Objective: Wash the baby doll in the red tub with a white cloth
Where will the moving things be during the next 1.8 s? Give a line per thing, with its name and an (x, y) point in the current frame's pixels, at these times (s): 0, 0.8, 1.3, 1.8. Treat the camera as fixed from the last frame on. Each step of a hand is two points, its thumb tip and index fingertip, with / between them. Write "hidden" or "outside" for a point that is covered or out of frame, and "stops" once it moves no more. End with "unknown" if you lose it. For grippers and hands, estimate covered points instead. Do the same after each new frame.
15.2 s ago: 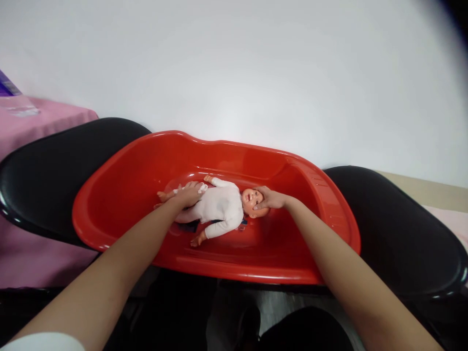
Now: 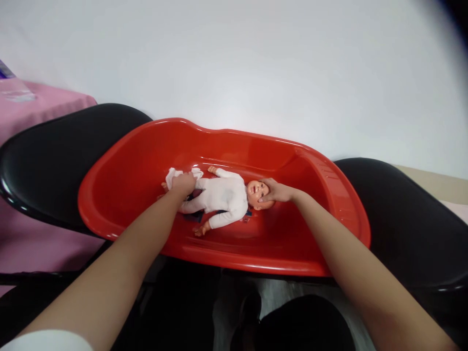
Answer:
white cloth: (183, 176) (239, 163) (234, 173) (226, 154)
left hand: (196, 176)/(192, 178) (241, 160)/(239, 161) (232, 174)/(232, 174) (226, 151)/(227, 152)

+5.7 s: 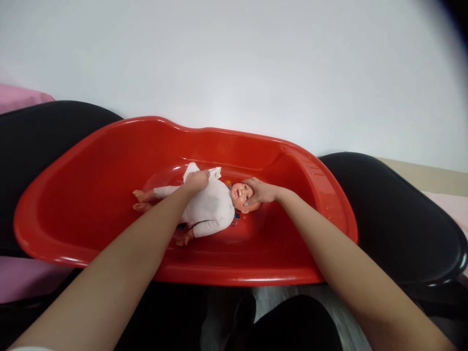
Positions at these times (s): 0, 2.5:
white cloth: (205, 175) (235, 194)
left hand: (208, 176)/(207, 179) (241, 203)/(244, 187)

